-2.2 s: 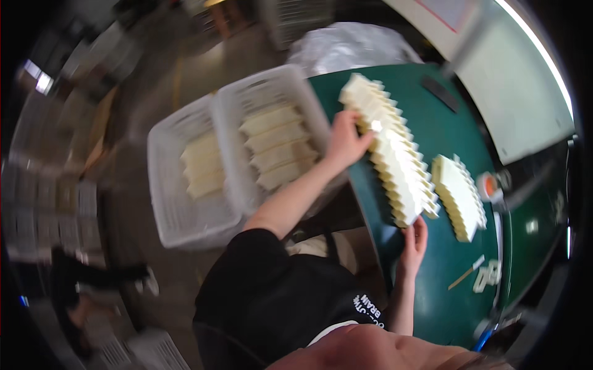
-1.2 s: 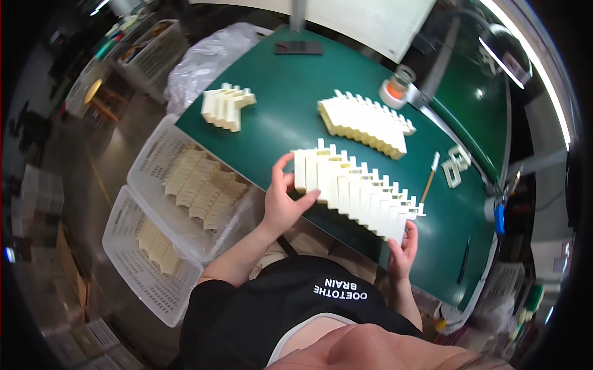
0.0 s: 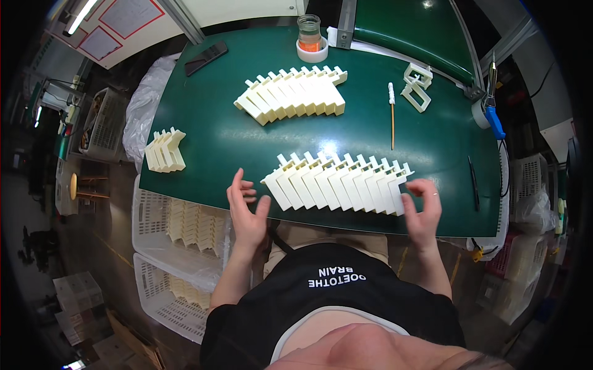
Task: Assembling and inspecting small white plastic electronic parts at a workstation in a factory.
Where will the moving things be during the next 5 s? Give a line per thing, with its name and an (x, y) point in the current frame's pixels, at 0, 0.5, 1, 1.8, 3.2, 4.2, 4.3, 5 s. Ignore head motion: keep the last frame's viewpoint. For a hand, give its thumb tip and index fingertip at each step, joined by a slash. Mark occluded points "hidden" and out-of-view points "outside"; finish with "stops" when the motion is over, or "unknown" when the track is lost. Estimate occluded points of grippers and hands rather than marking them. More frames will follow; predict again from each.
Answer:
long row of nested white plastic parts: (335, 185) (357, 182) (355, 187) (352, 191) (348, 193) (346, 190) stops
left hand: (272, 198)/(248, 173) (288, 194)/(276, 166) (289, 199)/(288, 174) (288, 200)/(284, 178) (291, 216)/(286, 219) (340, 232)/(359, 213) (342, 231)/(359, 211) (362, 224)/(382, 204)
right hand: (401, 199)/(407, 186) (407, 203)/(404, 198) (406, 205)/(402, 195) (419, 212)/(410, 198) (414, 193)/(408, 192) (409, 195)/(405, 197) (409, 196)/(404, 196) (402, 201)/(397, 197)

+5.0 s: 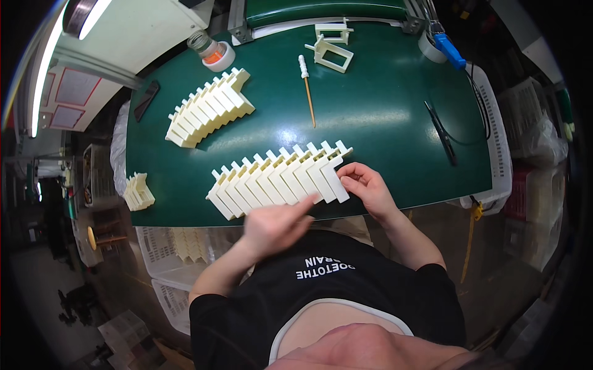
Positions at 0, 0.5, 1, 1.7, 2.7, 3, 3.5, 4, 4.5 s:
long row of nested white plastic parts: (278, 181) (281, 179) (291, 177) (294, 183) stops
blue-handled soldering iron: (438, 34) (438, 34) (438, 34) (438, 34) (482, 23) (508, 134) (488, 138) (486, 142) (482, 140)
left hand: (295, 215)/(305, 193) (219, 196)/(220, 189) (241, 202)/(215, 178) (249, 207)/(235, 189) stops
right hand: (343, 179)/(338, 176) (340, 178)/(335, 171) (351, 184)/(346, 175) (360, 189)/(358, 172) (473, 41)/(491, 33) (511, 126)/(515, 122) (485, 135)/(497, 128) (488, 137)/(497, 130) (481, 138)/(497, 125)

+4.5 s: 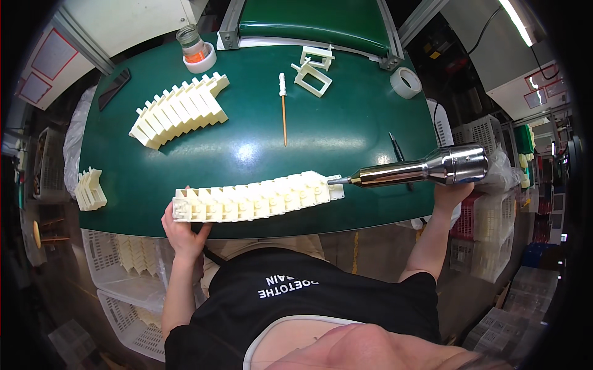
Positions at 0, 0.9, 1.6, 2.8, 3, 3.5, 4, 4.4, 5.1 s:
blue-handled soldering iron: (440, 167) (426, 170) (418, 173) (393, 175) (401, 176) (396, 171) (384, 169) (380, 166) (366, 158)
right hand: (439, 166)/(454, 155) (430, 168)/(454, 153) (466, 177)/(454, 149) (396, 142)/(417, 136) (406, 139)/(432, 134) (394, 137)/(421, 132) (396, 126)/(418, 127) (381, 120)/(420, 118) (359, 114)/(390, 106)

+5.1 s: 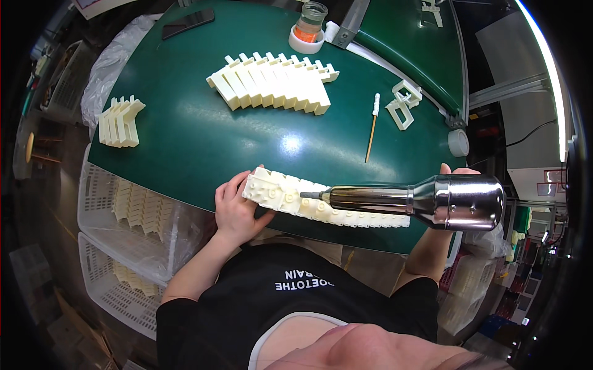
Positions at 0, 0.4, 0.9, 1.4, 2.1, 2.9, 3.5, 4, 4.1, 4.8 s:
long row of nested white plastic parts: (319, 206) (319, 207) (320, 208) (323, 204) (318, 200) (326, 190) (307, 180) (307, 180) (306, 174) (350, 250)
blue-handled soldering iron: (431, 201) (430, 200) (426, 197) (434, 193) (473, 136) (475, 141) stops
left hand: (271, 210)/(266, 182) (272, 210)/(267, 183) (272, 210)/(269, 184) (274, 208)/(268, 180) (254, 206)/(253, 188) (252, 196)/(257, 190) (227, 167)/(232, 162) (222, 172)/(210, 151) (238, 169)/(220, 140) (350, 261)/(369, 232)
right hand: (445, 167)/(459, 168) (448, 163)/(475, 172) (444, 151)/(462, 171) (455, 164)/(477, 167) (467, 138)/(472, 145) (376, 222)/(383, 210) (360, 217)/(359, 208) (350, 196)/(347, 194) (347, 189)/(347, 187) (328, 258)/(329, 255)

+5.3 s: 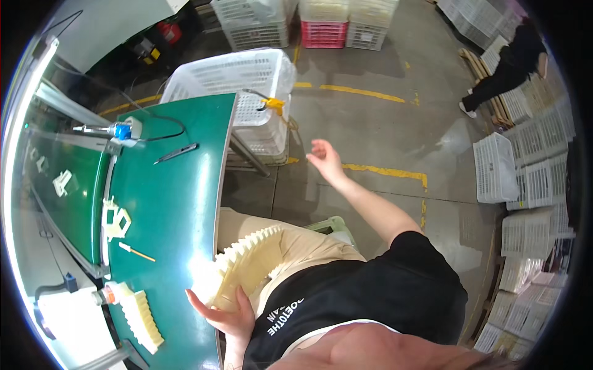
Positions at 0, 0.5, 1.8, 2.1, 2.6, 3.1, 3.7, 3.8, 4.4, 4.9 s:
long row of nested white plastic parts: (243, 266) (239, 263) (236, 269) (233, 272) (236, 269) (219, 311) (255, 365) (264, 369) outside (346, 342)
yellow air blow gun: (273, 104) (275, 89) (279, 116) (272, 107) (278, 102) (278, 102) hidden hidden hidden hidden
left hand: (234, 291)/(186, 292) (227, 285)/(175, 294) (205, 283)/(175, 299) (228, 297)/(179, 301) (225, 292)/(172, 297) (209, 355)/(192, 364) outside outside outside (369, 336)/(370, 333)
right hand: (306, 156)/(311, 143) (270, 97)/(279, 89) (271, 131)/(270, 119) (270, 115)/(272, 104) (292, 243)/(284, 240) (252, 264)/(254, 264) (236, 341)/(233, 350) (243, 349)/(242, 357) outside (332, 353)/(329, 353)

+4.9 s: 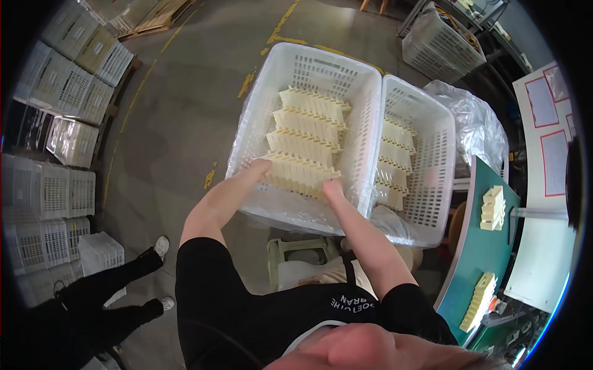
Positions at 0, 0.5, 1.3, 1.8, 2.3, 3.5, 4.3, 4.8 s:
left hand: (269, 164)/(267, 165) (278, 167)/(255, 169) (306, 154)/(296, 139) (311, 141)/(316, 135) (387, 268)/(391, 265) (378, 287)/(378, 287) (378, 283)/(379, 283) (379, 282)/(380, 282)
right hand: (323, 182)/(326, 177) (320, 179)/(322, 175) (318, 170)/(329, 166) (393, 220)/(389, 215) outside outside outside outside

